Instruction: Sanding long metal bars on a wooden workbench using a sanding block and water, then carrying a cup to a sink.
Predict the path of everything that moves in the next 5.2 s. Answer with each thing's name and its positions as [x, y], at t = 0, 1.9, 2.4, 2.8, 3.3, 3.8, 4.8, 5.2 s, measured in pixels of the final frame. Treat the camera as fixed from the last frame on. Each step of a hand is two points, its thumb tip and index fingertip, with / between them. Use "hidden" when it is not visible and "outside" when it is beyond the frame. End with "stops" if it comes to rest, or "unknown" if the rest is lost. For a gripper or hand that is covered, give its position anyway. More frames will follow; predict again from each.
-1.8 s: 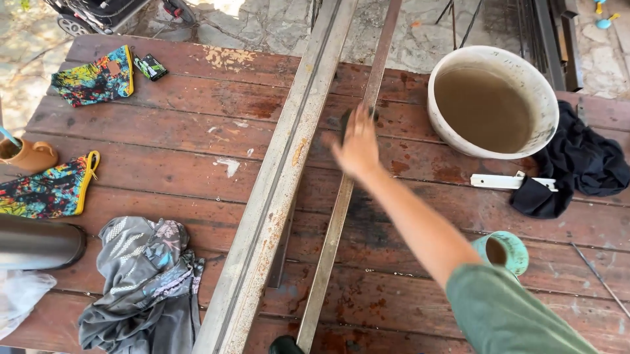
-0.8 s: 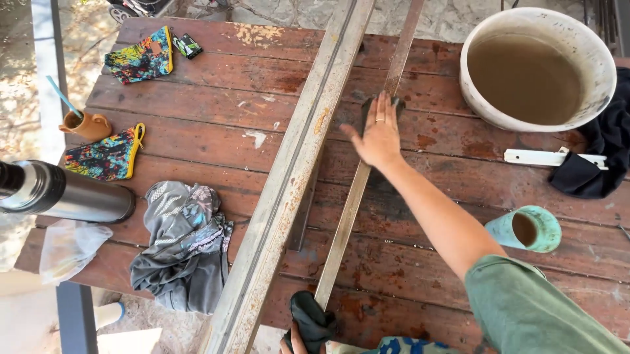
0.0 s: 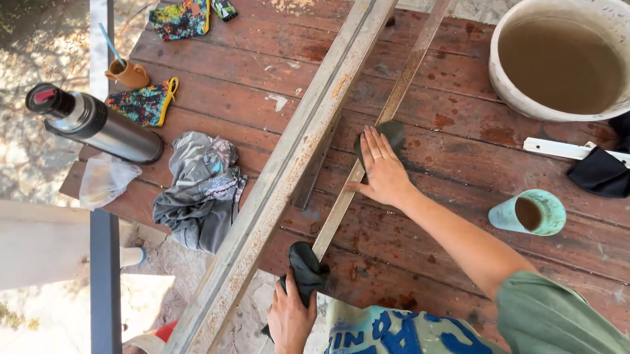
dark sandpaper sheet: [380, 142] [364, 147] [406, 76] [461, 204] [516, 281] [536, 304] outside outside
dark green wiping rag: [306, 271] hidden hidden hidden [365, 141] [405, 67] [407, 70] [362, 164]
right hand: [342, 188]/[361, 136] [334, 210]/[339, 153] [384, 83]/[410, 62] [457, 205]/[496, 181] [512, 282]/[556, 257] [549, 305]/[596, 304] outside outside

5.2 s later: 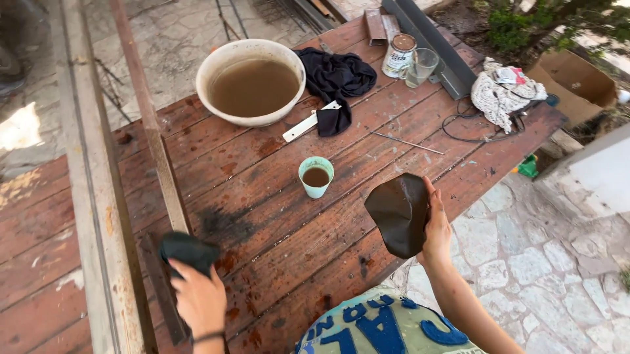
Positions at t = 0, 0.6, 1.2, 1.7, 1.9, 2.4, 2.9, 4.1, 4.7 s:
dark sandpaper sheet: [399, 214] [384, 173] [321, 156] [316, 170] [316, 172] [320, 169] [323, 165] [326, 132] [183, 224]
dark green wiping rag: [189, 254] [212, 321] [209, 325] [213, 325] [214, 324] [224, 322] [224, 321] [215, 324] [229, 321]
left hand: [214, 269]/[169, 262] [238, 337]/[196, 335] [236, 338]/[194, 337] [238, 337]/[198, 336] [243, 338]/[199, 336] [255, 340]/[211, 335] [255, 341]/[210, 332] [241, 336]/[202, 336] [261, 338]/[218, 331]
right hand: [440, 191]/[427, 177] [387, 155]/[394, 140] [310, 158]/[332, 138] [318, 185]/[323, 158] [331, 181]/[321, 175] [328, 169]/[327, 168] [330, 171]/[327, 170] [330, 108]/[330, 106] [200, 259]/[192, 241]

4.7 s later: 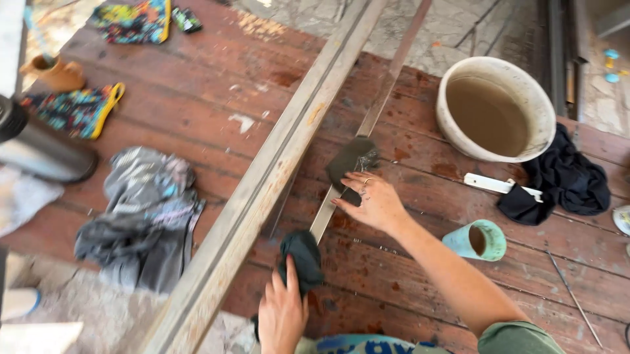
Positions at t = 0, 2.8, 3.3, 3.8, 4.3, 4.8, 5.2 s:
dark sandpaper sheet: [351, 165] [359, 140] [340, 173] [350, 159] [363, 134] [358, 139] [344, 162]
dark green wiping rag: [300, 259] hidden hidden [294, 273] [297, 267] stops
right hand: [337, 201]/[342, 182] [340, 155]/[356, 123] [328, 200]/[336, 155] [336, 189]/[350, 131] [339, 149]/[358, 118] [339, 152]/[360, 118] [325, 170]/[347, 139]

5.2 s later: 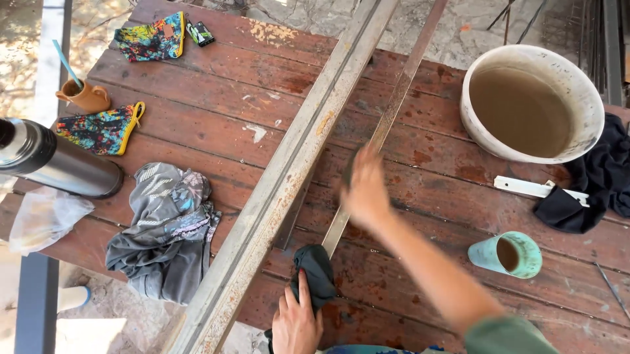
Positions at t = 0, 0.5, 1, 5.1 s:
dark sandpaper sheet: [357, 171] [344, 213] [364, 160] [383, 129]
right hand: [338, 180]/[360, 147] [325, 224]/[341, 187] [340, 187]/[353, 152] [335, 140]/[363, 109]

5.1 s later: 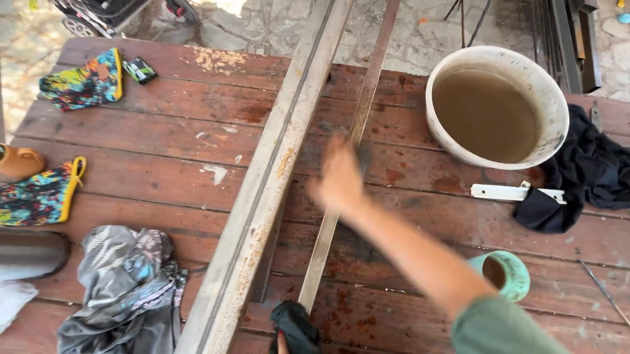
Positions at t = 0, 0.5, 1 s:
dark sandpaper sheet: [352, 159] [356, 145] [326, 215]
right hand: [303, 178]/[328, 140] [323, 170]/[350, 135] [293, 226]/[320, 185]

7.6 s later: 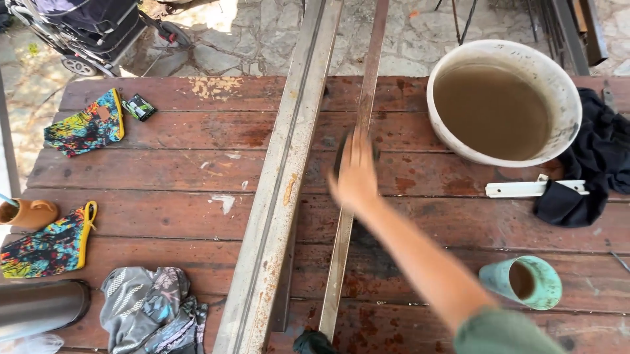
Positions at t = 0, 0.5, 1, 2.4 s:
dark sandpaper sheet: [354, 153] [389, 261] [492, 318] [572, 345]
dark green wiping rag: hidden outside [329, 221] [321, 291]
right hand: [329, 168]/[350, 135] [387, 248]/[405, 207] [502, 305]/[512, 261] [607, 338]/[627, 291]

